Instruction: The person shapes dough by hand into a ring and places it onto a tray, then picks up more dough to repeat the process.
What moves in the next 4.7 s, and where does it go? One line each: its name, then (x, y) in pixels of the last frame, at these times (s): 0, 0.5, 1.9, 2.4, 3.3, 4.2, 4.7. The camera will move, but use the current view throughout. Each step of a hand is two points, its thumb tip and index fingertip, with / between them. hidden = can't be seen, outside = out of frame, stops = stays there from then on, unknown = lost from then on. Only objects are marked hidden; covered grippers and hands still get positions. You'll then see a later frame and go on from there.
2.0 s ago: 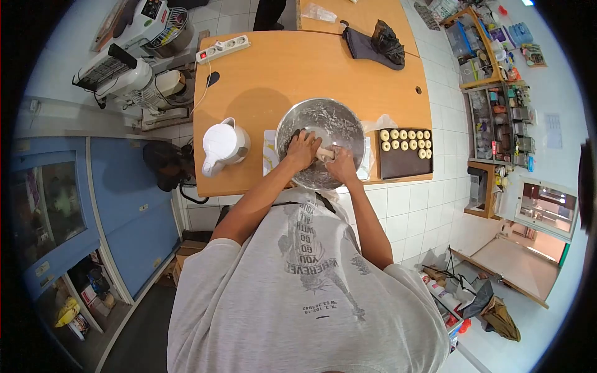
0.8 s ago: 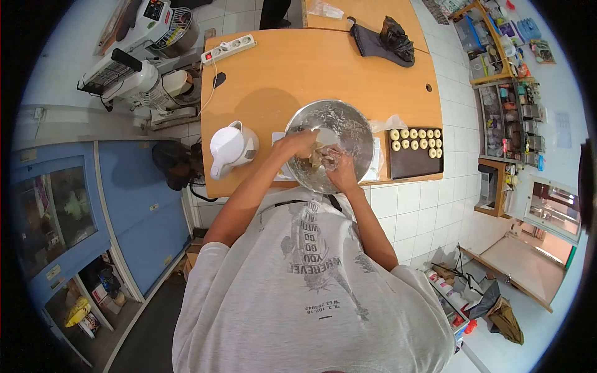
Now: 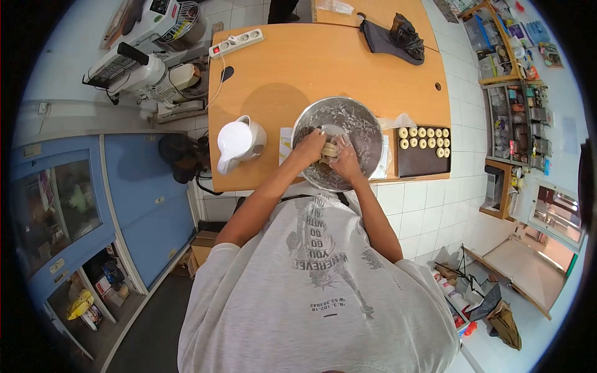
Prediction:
large lump of pale dough: (329, 150) (337, 148) (329, 153) (337, 153) (334, 155) (341, 140) (339, 150)
left hand: (316, 148)/(322, 137) (333, 133)/(333, 135) (324, 132)/(340, 137) (325, 122)/(337, 136) (333, 137)/(348, 139) (330, 122)/(332, 131) (337, 135)/(334, 139)
right hand: (330, 154)/(332, 135) (337, 145)/(340, 136) (344, 140)/(354, 123) (345, 149)/(346, 139) (349, 139)/(338, 144) (341, 145)/(348, 137) (343, 142)/(348, 137)

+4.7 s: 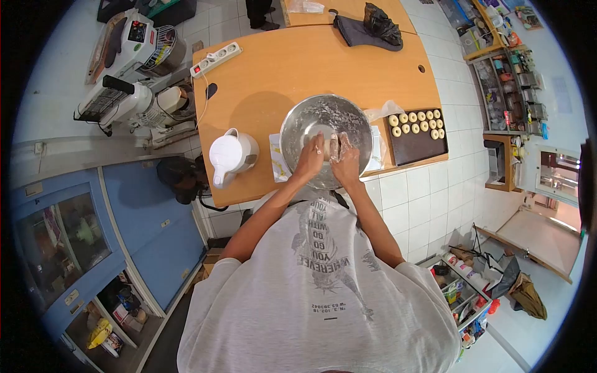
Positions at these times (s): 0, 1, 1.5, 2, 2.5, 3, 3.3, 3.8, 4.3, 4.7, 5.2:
large lump of pale dough: (328, 147) (318, 151) (332, 136) (327, 151) (324, 150) (320, 144) (324, 144) (318, 157) (309, 149) stops
left hand: (324, 133)/(322, 138) (307, 129)/(321, 133) (317, 123)/(320, 125) (318, 133)/(327, 140) (318, 130)/(336, 129) (308, 125)/(320, 134) (319, 128)/(325, 127) (301, 119)/(296, 112) (290, 123)/(297, 103) stops
right hand: (330, 139)/(335, 133) (336, 129)/(344, 115) (341, 134)/(339, 128) (340, 133)/(336, 141) (339, 130)/(344, 126) (329, 143)/(330, 137) (335, 135)/(336, 131) (317, 147)/(320, 145) (302, 135)/(308, 130) (300, 132)/(306, 125) (315, 119)/(316, 121)

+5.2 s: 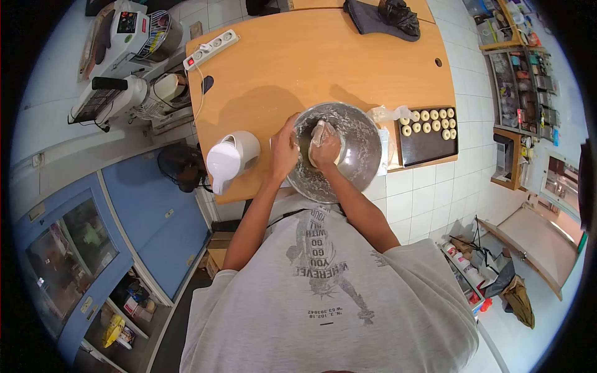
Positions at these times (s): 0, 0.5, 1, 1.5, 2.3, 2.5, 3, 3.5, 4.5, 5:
large lump of pale dough: (314, 155) (322, 155) (324, 161) (329, 169) (325, 164) (327, 157) (322, 155) (319, 162) (315, 155) (320, 160)
left hand: (291, 136)/(297, 110) (294, 137)/(301, 111) (294, 135)/(300, 113) (320, 176)/(335, 155) (324, 165)/(323, 150) (322, 157)/(324, 144) (301, 132)/(303, 109) (296, 138)/(301, 111) stops
right hand: (319, 123)/(321, 124) (339, 121)/(326, 134) (317, 128)/(318, 131) (367, 119)/(340, 110) (392, 126)/(363, 113) (366, 125)/(343, 123) (324, 150)/(318, 131) (322, 155)/(320, 139) (320, 128)/(327, 123) (324, 161)/(326, 142)

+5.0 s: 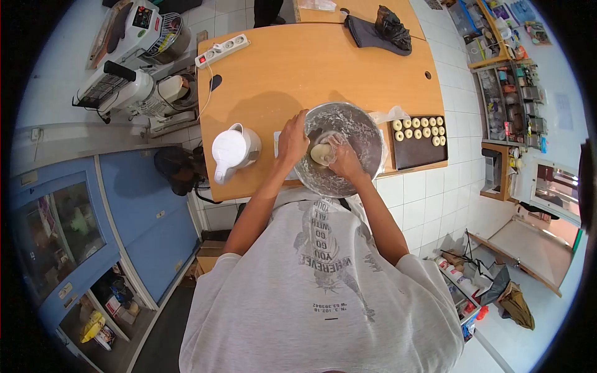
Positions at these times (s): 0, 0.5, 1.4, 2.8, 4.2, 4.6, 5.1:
large lump of pale dough: (321, 154) (321, 153) (319, 153) (328, 147) (337, 146) (332, 152) (335, 151)
left hand: (301, 131)/(305, 108) (302, 129)/(307, 109) (305, 131)/(308, 111) (322, 129)/(320, 140) (332, 130)/(328, 134) (335, 143)/(331, 145) (322, 137)/(330, 140)
right hand: (325, 155)/(327, 137) (328, 152)/(325, 137) (309, 154)/(312, 140) (330, 152)/(335, 136) (346, 156)/(353, 134) (341, 150)/(343, 141) (342, 146)/(346, 140)

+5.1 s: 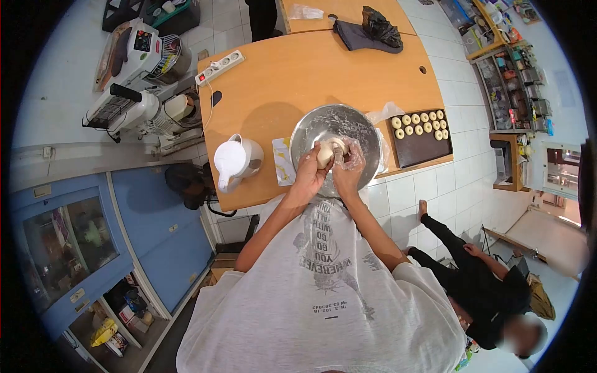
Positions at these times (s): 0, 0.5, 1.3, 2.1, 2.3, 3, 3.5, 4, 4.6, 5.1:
large lump of pale dough: (329, 151) (322, 145) (325, 153) (324, 146) (322, 143) (341, 151) (334, 148) (322, 141) (318, 146) (321, 142)
left hand: (315, 139)/(324, 141) (322, 138)/(322, 134) (323, 140)/(325, 141) (322, 133)/(323, 133) (323, 133)/(323, 134) (332, 143)/(324, 137) (325, 148)/(324, 127) (328, 137)/(335, 144) (302, 128)/(316, 125) (302, 129)/(313, 129)
right hand: (335, 145)/(338, 139) (332, 150)/(337, 131) (331, 159)/(334, 145) (330, 153)/(342, 137) (329, 154)/(338, 144) (344, 159)/(350, 143) (349, 150)/(347, 138) (330, 156)/(338, 139) (326, 159)/(328, 143) (324, 160)/(337, 132)

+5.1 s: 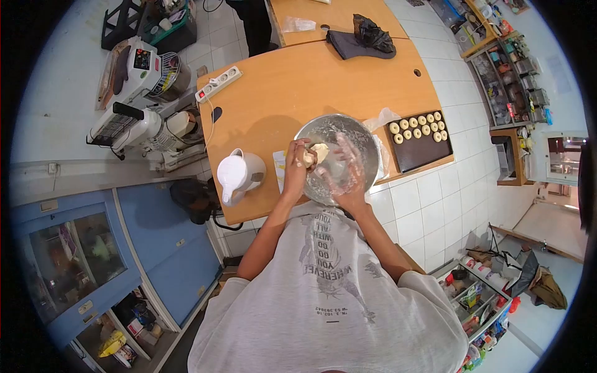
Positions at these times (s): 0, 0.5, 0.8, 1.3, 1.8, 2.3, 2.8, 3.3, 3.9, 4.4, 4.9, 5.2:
small ball of pale dough: (308, 159) hidden hidden hidden (403, 161) hidden hidden hidden (372, 185) hidden hidden hidden
left hand: (300, 140)/(310, 140) (315, 137)/(316, 118) (295, 126)/(291, 103) (320, 144)/(319, 123) (387, 158)/(381, 119) (394, 166)/(373, 137) (352, 165)/(336, 132) (349, 173)/(342, 145) (348, 156)/(343, 121) (347, 157)/(338, 122) (337, 172)/(351, 128) (332, 185)/(344, 128)
right hand: (321, 170)/(332, 142) (318, 131)/(318, 104) (305, 153)/(304, 126) (340, 149)/(332, 117) (393, 141)/(376, 112) (396, 165)/(380, 132) (362, 195)/(351, 162) (384, 173)/(358, 137) (377, 178)/(365, 135) (371, 191)/(357, 146) (356, 169)/(355, 107) (352, 164)/(357, 104)

